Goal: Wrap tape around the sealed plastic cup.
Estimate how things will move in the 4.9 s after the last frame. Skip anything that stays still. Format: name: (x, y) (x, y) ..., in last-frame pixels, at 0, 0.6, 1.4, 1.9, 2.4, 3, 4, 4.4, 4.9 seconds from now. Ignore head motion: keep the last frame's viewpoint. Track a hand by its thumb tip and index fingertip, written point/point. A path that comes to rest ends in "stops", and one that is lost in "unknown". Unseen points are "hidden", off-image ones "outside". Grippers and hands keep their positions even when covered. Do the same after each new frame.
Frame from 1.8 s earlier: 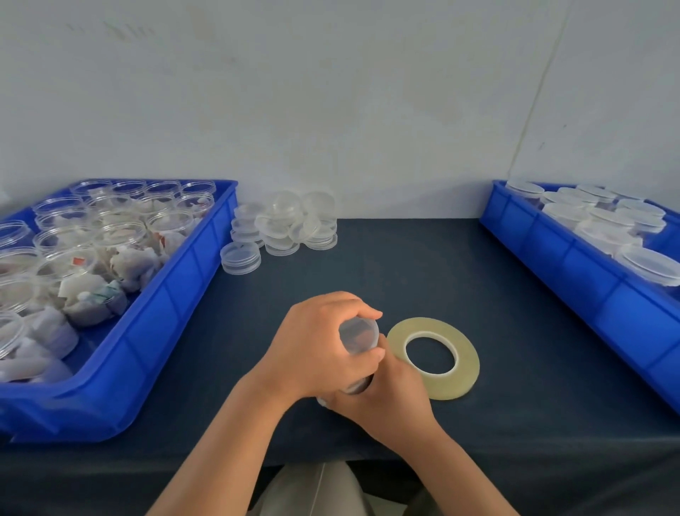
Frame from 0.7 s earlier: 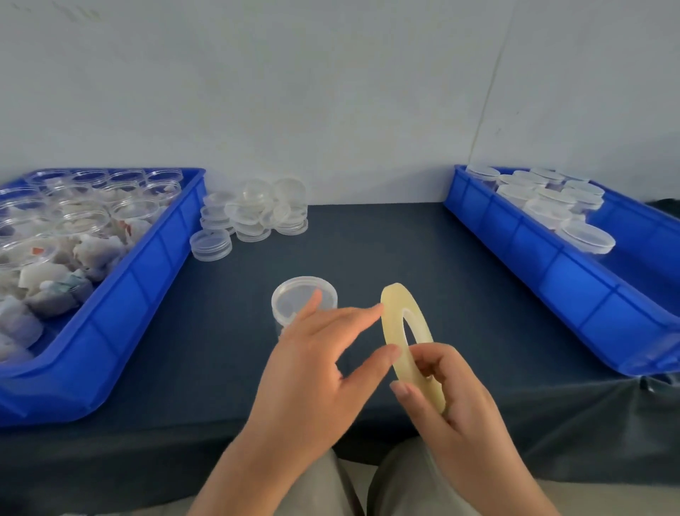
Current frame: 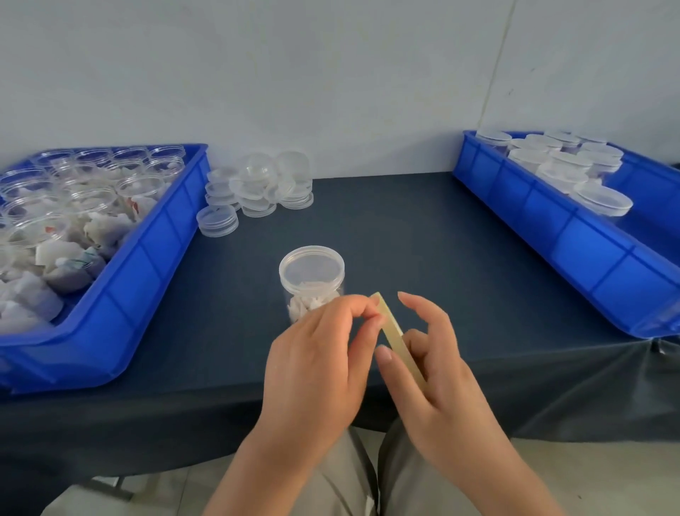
clear plastic cup of tea bags: (313, 298) (313, 298) (320, 321) (320, 319) (320, 319) (321, 318) (322, 366) (329, 351) (321, 357)
translucent round lid: (312, 269) (312, 269) (323, 275) (322, 275) (322, 275) (323, 274) (332, 298) (345, 293) (327, 303)
yellowish tape roll: (399, 343) (382, 292) (376, 297) (377, 295) (375, 296) (375, 298) hidden hidden (383, 317)
left hand: (373, 316)/(372, 315) (324, 292)/(330, 296) (326, 291)/(304, 249) (360, 305)/(306, 246) (357, 300)/(307, 251) (346, 285)/(304, 247) (315, 286)/(366, 309) (300, 279)/(333, 285) (330, 301)/(322, 280)
right hand: (384, 360)/(392, 308) (371, 307)/(359, 311) (358, 296)/(358, 304) (365, 301)/(357, 304) (364, 298)/(356, 303) (353, 295)/(351, 298) (368, 303)/(347, 293) (369, 302)/(353, 280) (373, 320)/(364, 281)

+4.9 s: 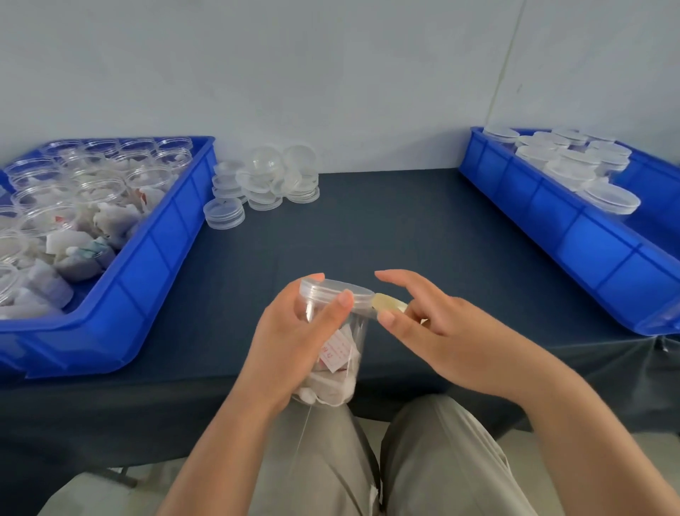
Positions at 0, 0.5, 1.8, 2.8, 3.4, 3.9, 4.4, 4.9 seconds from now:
clear plastic cup of tea bags: (330, 347) (335, 373) (327, 369) (344, 378) (329, 382) (315, 383) (320, 382) (381, 457)
translucent round lid: (337, 294) (348, 307) (333, 305) (355, 316) (335, 321) (322, 317) (326, 319) (399, 389)
yellowish tape roll: (393, 307) hidden (398, 331) (412, 340) (392, 343) (397, 337) (398, 324) (474, 285)
left hand: (341, 292)/(331, 271) (318, 279)/(365, 304) (334, 290)/(334, 291) (330, 305)/(340, 278) (347, 322)/(329, 276) (339, 324)/(323, 286) (356, 346)/(330, 290) (436, 442)/(386, 355)
right hand: (383, 310)/(373, 273) (390, 308)/(370, 298) (407, 327)/(390, 305) (376, 340)/(368, 320) (367, 347)/(363, 313) (381, 348)/(379, 328) (378, 329)/(367, 342) (427, 295)/(416, 293)

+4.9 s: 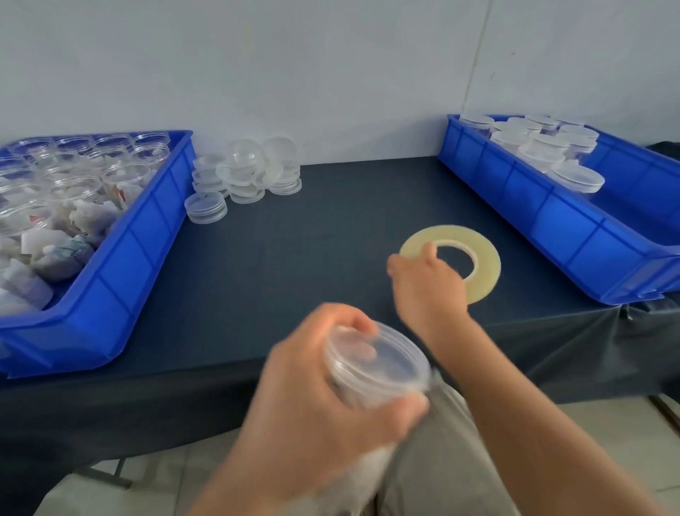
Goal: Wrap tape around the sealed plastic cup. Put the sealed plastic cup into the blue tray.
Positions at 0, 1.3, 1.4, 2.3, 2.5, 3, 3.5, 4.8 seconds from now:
clear plastic cup of tea bags: (361, 420) (322, 360) (323, 363) (326, 368) (330, 369) (358, 344) (554, 141) (573, 155)
translucent round lid: (377, 359) (307, 297) (307, 298) (318, 301) (326, 301) (359, 294) (600, 99) (577, 141)
yellowish tape roll: (450, 264) (378, 283) stops
left hand: (412, 403)/(365, 328) (319, 293)/(308, 283) (316, 295)/(310, 283) (331, 308)/(323, 284) (339, 312)/(330, 273) (374, 291)/(361, 249) (319, 266)/(327, 274) unknown
right hand: (408, 277)/(397, 275) (348, 289)/(347, 307) (349, 288)/(345, 309) (342, 298)/(333, 286) (358, 302)/(342, 281) (357, 321)/(376, 251) (565, 106)/(612, 67) unknown

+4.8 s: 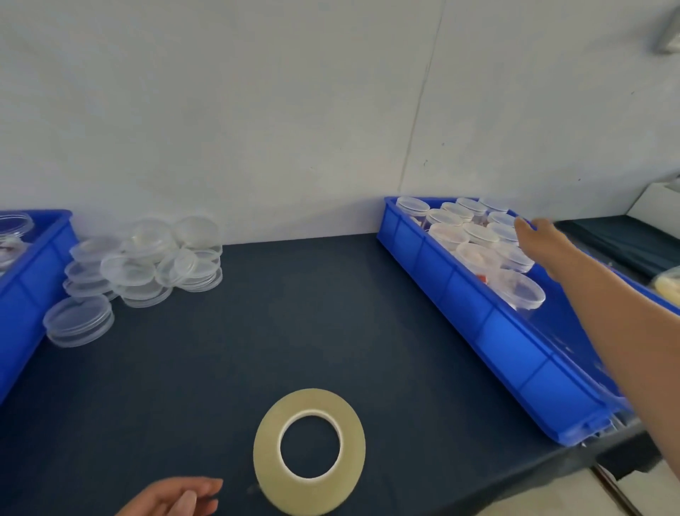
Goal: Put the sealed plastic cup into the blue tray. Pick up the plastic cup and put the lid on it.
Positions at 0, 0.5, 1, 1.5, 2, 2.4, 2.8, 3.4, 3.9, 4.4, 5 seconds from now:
clear plastic cup of tea bags: outside outside outside outside outside outside (170, 430) (192, 434) stops
translucent round lid: (129, 269) (129, 269) (129, 269) (129, 269) (129, 269) (129, 269) (129, 269) (129, 269) (129, 269) (91, 275) (178, 398)

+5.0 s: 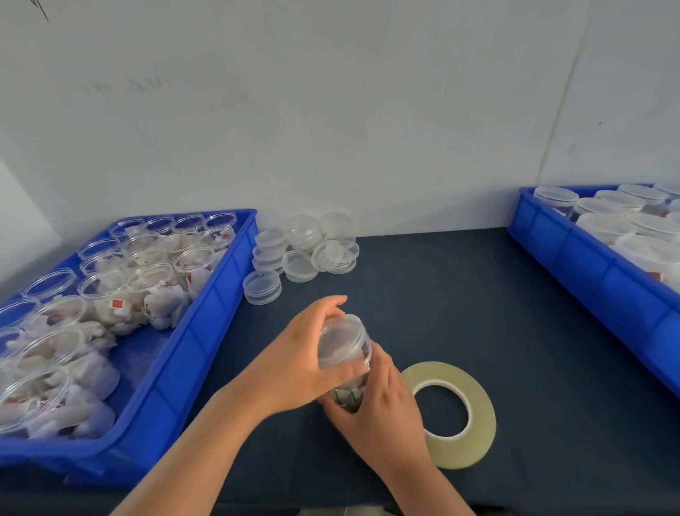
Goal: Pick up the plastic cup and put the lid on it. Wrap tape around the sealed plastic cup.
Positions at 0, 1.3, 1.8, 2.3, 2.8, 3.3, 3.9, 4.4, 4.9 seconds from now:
yellowish tape roll: (443, 413) (443, 413) (443, 413) (443, 413) (443, 413) (443, 413) (441, 403) (432, 412) (427, 433)
clear plastic cup of tea bags: (346, 375) (350, 380) (359, 383) (357, 383) (355, 384) (342, 384) (333, 394) stops
translucent round lid: (342, 339) (346, 354) (351, 349) (352, 348) (350, 350) (335, 358) (331, 365) stops
left hand: (365, 365)/(349, 301) (372, 382)/(383, 319) (377, 371)/(365, 325) (387, 353)/(373, 328) (376, 357)/(365, 331) (363, 388)/(333, 324) (350, 389)/(311, 329) (415, 430)/(408, 405) (404, 419)/(405, 417)
right hand: (319, 393)/(360, 343) (318, 393)/(356, 361) (323, 391)/(348, 359) (323, 393)/(349, 358) (320, 392)/(354, 358) (327, 419)/(369, 329) (410, 437)/(436, 423) (412, 451)/(434, 438) (416, 453)/(412, 406)

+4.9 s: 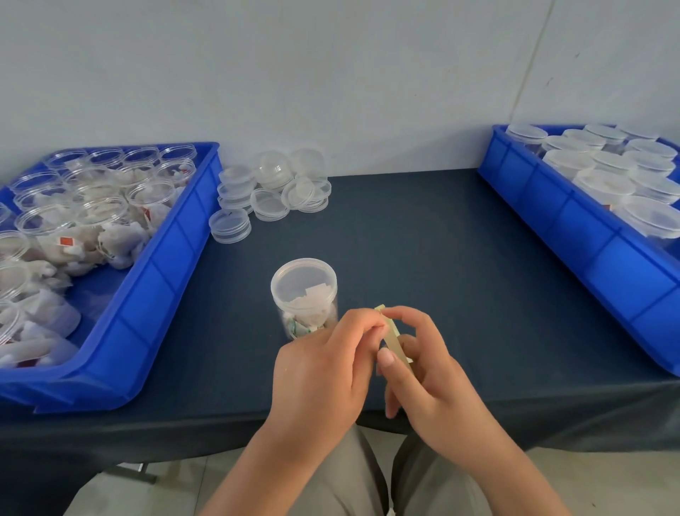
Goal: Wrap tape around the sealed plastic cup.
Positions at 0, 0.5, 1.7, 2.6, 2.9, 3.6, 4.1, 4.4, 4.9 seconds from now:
yellowish tape roll: (394, 343) (392, 319) (374, 302) (372, 302) (363, 324) (377, 328) (383, 325) (387, 323) (393, 321)
clear plastic cup of tea bags: (307, 309) (307, 309) (315, 326) (317, 334) (303, 348) (307, 361) (325, 363) (328, 358) (338, 352)
translucent round lid: (304, 283) (304, 283) (322, 283) (324, 289) (315, 292) (323, 294) (346, 300) (353, 303) (345, 298)
left hand: (374, 327)/(375, 325) (344, 311)/(347, 311) (318, 281)/(314, 270) (330, 291)/(317, 276) (310, 284)/(313, 285) (299, 286)/(332, 280) (313, 273)/(349, 285) (317, 280)/(337, 304) (355, 302)/(337, 285)
right hand: (384, 352)/(381, 318) (386, 333)/(366, 336) (352, 303)/(374, 330) (350, 300)/(358, 318) (365, 309)/(340, 313) (366, 310)/(351, 306) (372, 323)/(349, 277) (375, 324)/(355, 288) (362, 317)/(358, 285)

